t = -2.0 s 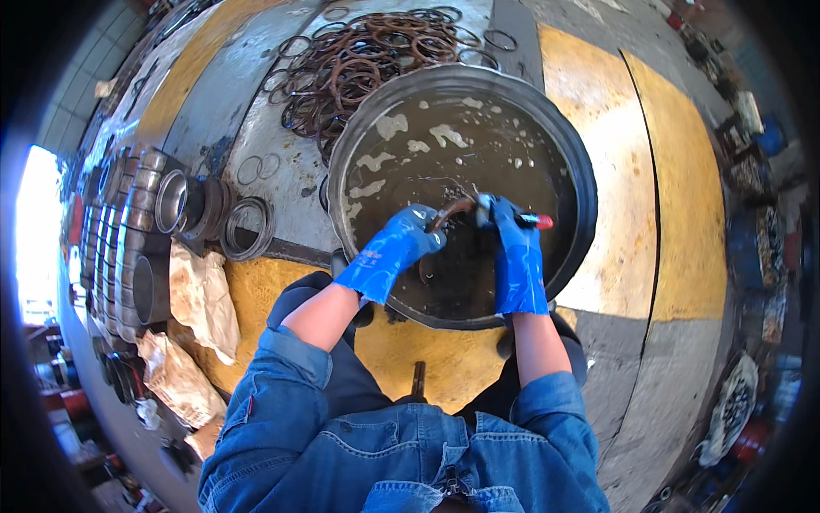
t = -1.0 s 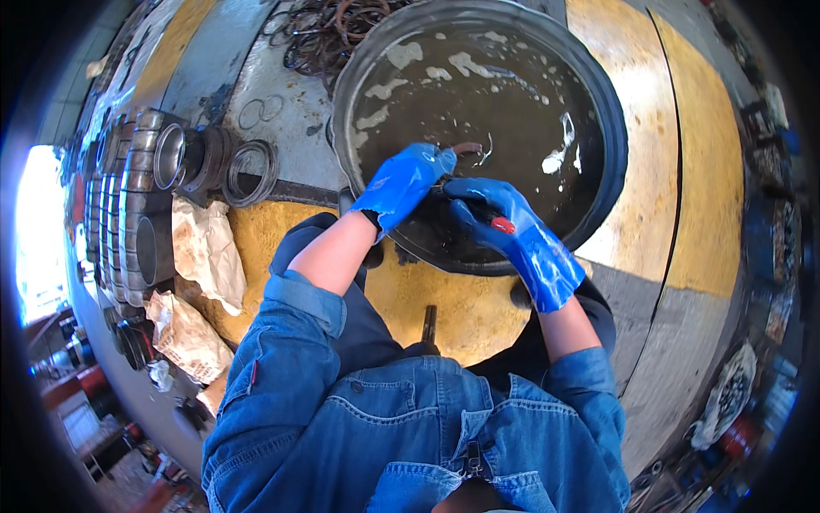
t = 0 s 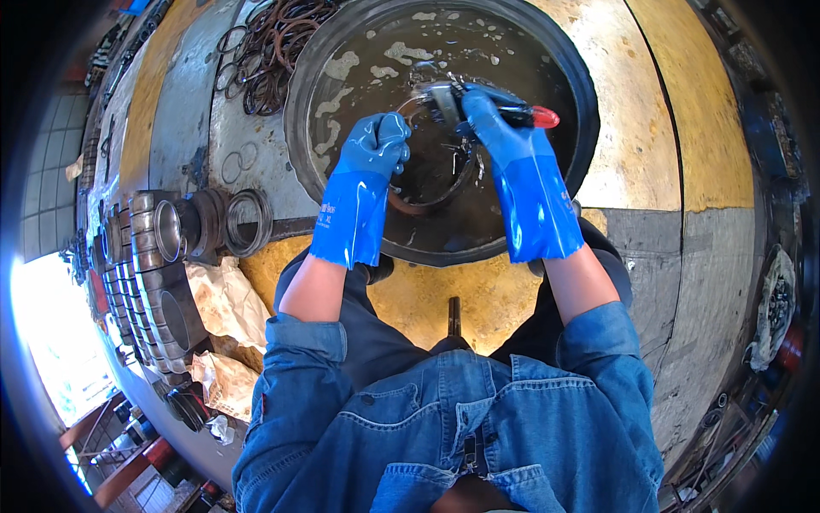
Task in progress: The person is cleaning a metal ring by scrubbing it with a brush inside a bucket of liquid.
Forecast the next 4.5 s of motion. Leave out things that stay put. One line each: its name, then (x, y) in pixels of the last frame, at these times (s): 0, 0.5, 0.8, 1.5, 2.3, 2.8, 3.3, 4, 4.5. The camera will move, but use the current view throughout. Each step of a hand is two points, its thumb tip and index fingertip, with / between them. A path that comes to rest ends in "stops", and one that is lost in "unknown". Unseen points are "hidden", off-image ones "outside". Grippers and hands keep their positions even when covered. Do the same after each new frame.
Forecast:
reddish-brown metal ring: (427, 154) (401, 137) (411, 138) (425, 146) (432, 145) (423, 142) (422, 138) (400, 104) (416, 108)
paintbrush with red-tipped black handle: (489, 109) (476, 153) (442, 166) (464, 150) (469, 151) (507, 120) (527, 121) (486, 133) (484, 131)
left hand: (400, 118)/(404, 131) (382, 116)/(383, 123) (388, 116)/(390, 122) (412, 125)/(407, 127) (418, 129)/(410, 130) (424, 141)/(409, 134) (411, 139)/(404, 134) (337, 107)/(354, 104) (386, 122)/(374, 109)
right hand: (478, 106)/(473, 107) (473, 142)/(463, 155) (446, 163)/(442, 156) (457, 156)/(459, 160) (454, 152)/(454, 154) (495, 113)/(492, 118) (512, 104)/(504, 95) (482, 109)/(460, 123) (459, 134)/(460, 135)

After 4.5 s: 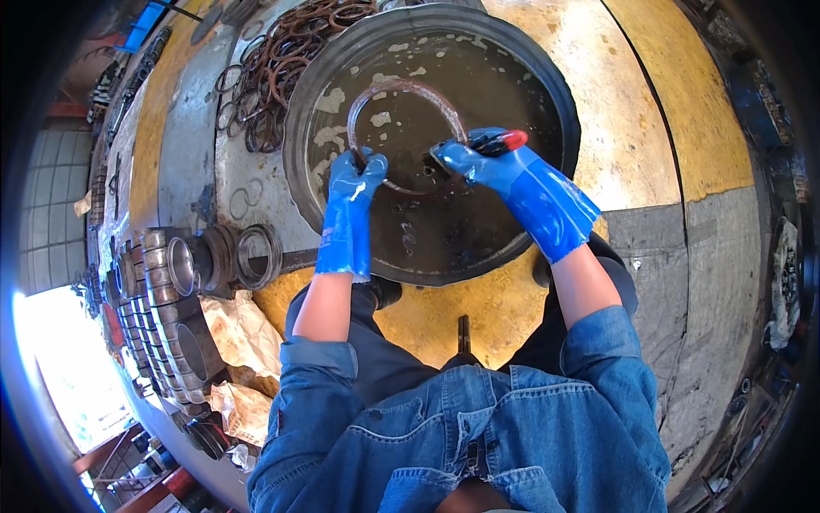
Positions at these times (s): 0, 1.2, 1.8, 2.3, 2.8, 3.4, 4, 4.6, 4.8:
reddish-brown metal ring: (407, 137) (417, 167) (390, 146) (421, 165) (420, 155) (414, 165) (427, 153) (423, 156) (426, 161)
paintbrush with red-tipped black handle: (471, 153) (477, 142) (482, 168) (456, 160) (442, 189) (447, 175) (451, 188) (441, 179) (457, 167)
left hand: (382, 153)/(370, 141) (415, 171)/(408, 154) (348, 146)/(355, 136) (410, 151)/(412, 145) (402, 150)/(406, 143) (409, 153)/(411, 150) (394, 148)/(406, 145) (400, 150)/(412, 145) (410, 153)/(418, 151)
right hand: (448, 158)/(450, 159) (460, 128)/(456, 131) (475, 161)/(477, 159) (460, 155)/(450, 137) (429, 176)/(425, 184) (454, 167)/(434, 141) (436, 180)/(431, 180) (448, 184)/(445, 169) (461, 164)/(449, 139)

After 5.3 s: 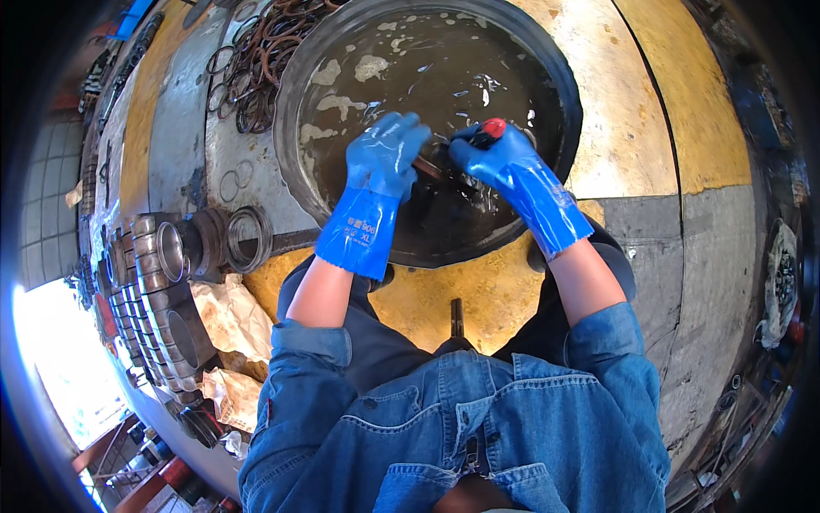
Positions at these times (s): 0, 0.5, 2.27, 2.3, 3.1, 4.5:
reddish-brown metal ring: (423, 163) (401, 176) (389, 150) (389, 148) (398, 150) (364, 114)
paintbrush with red-tipped black handle: (469, 142) (419, 187) (457, 113) (459, 114) (439, 140) (453, 145)
left hand: (406, 162)/(422, 134) (403, 152)/(402, 148) (363, 130)/(367, 120) (364, 130)/(368, 119) (387, 135)/(388, 123) (314, 118)/(324, 99)
right hand: (454, 147)/(454, 149) (420, 191)/(429, 187) (441, 115)/(441, 110) (443, 118)/(444, 115) (442, 143)/(434, 122) (437, 132)/(445, 149)

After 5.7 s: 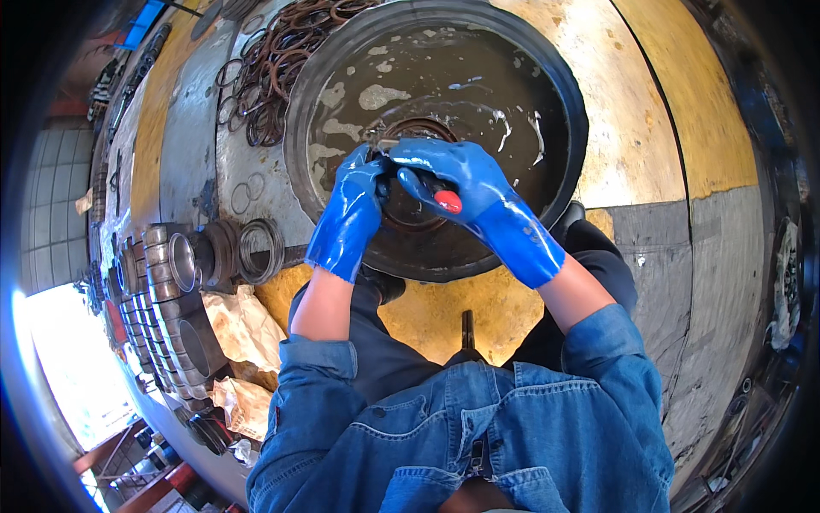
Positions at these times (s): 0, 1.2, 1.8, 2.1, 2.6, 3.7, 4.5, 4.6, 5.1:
reddish-brown metal ring: (420, 174) (404, 161) (391, 159) (406, 161) (406, 154) (424, 153) (398, 132) (411, 159) (397, 173)
paintbrush with red-tipped black handle: (416, 176) (476, 140) (476, 141) (468, 134) (456, 158) (461, 162) (469, 150) (471, 159) (477, 135)
left hand: (389, 153)/(392, 145) (380, 145)/(384, 133) (364, 142)/(368, 132) (383, 144)/(387, 132) (390, 146)/(391, 131) (408, 152)/(411, 135) (365, 140)/(347, 113) (378, 147)/(363, 112) (379, 150)/(383, 144)
right hand: (413, 172)/(404, 151) (467, 134)/(468, 141) (463, 143)/(465, 138) (457, 136)/(455, 128) (439, 163)/(440, 160) (450, 164)/(449, 166) (454, 155)/(458, 158) (465, 160)/(466, 154) (466, 139)/(468, 133)

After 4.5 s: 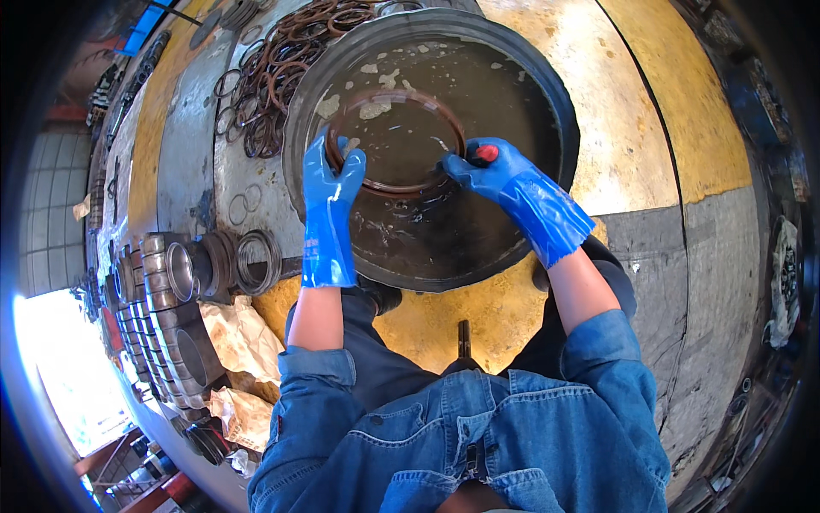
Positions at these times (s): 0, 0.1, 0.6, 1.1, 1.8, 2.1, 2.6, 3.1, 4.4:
reddish-brown metal ring: (396, 142) (409, 169) (395, 183) (403, 179) (381, 166) (395, 166) (402, 169) (416, 173) (413, 167)
paintbrush with red-tipped black handle: (465, 160) (468, 170) (473, 145) (458, 145) (459, 156) (463, 150) (441, 163) (441, 195) (438, 195)
left hand: (363, 150)/(345, 123) (376, 157)/(361, 123) (377, 161)/(381, 154) (384, 160)/(386, 150) (359, 151)/(361, 140) (368, 153)/(373, 140) (388, 160)/(389, 145) (401, 168)/(404, 151) (399, 164)/(403, 149)
right hand: (451, 165)/(455, 168) (461, 170)/(463, 164) (463, 149)/(464, 144) (450, 146)/(445, 137) (448, 155)/(442, 150) (449, 153)/(445, 148) (438, 170)/(428, 154) (430, 186)/(430, 189) (429, 183)/(427, 189)

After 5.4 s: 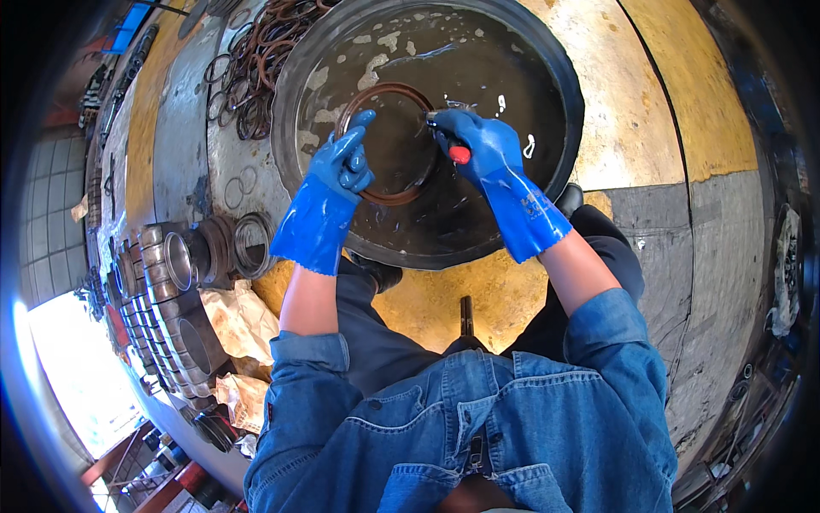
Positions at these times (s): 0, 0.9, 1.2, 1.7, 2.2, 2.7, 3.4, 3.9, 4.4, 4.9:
reddish-brown metal ring: (388, 144) (368, 137) (367, 143) (405, 139) (381, 120) (399, 123) (405, 125) (437, 153) (463, 168) outside
paintbrush with red-tipped black handle: (445, 137) (442, 164) (471, 130) (487, 106) (486, 123) (514, 102) (534, 90) (438, 139) (555, 77) (546, 77)
left hand: (353, 132)/(366, 119) (345, 133)/(357, 118) (363, 125)/(372, 116) (371, 140)/(395, 148) (339, 122)/(376, 125) (431, 173)/(421, 172) (436, 177)/(428, 175) (462, 201)/(462, 193) (454, 194)/(450, 193) (239, 1)/(255, 5)
right hand: (441, 138)/(434, 125) (441, 157)/(446, 166) (463, 123)/(466, 136) (477, 89)/(474, 98) (476, 113)/(478, 123) (506, 94)/(506, 107) (533, 79)/(523, 78) (421, 143)/(417, 134) (543, 67)/(534, 69) (551, 74)/(536, 76)

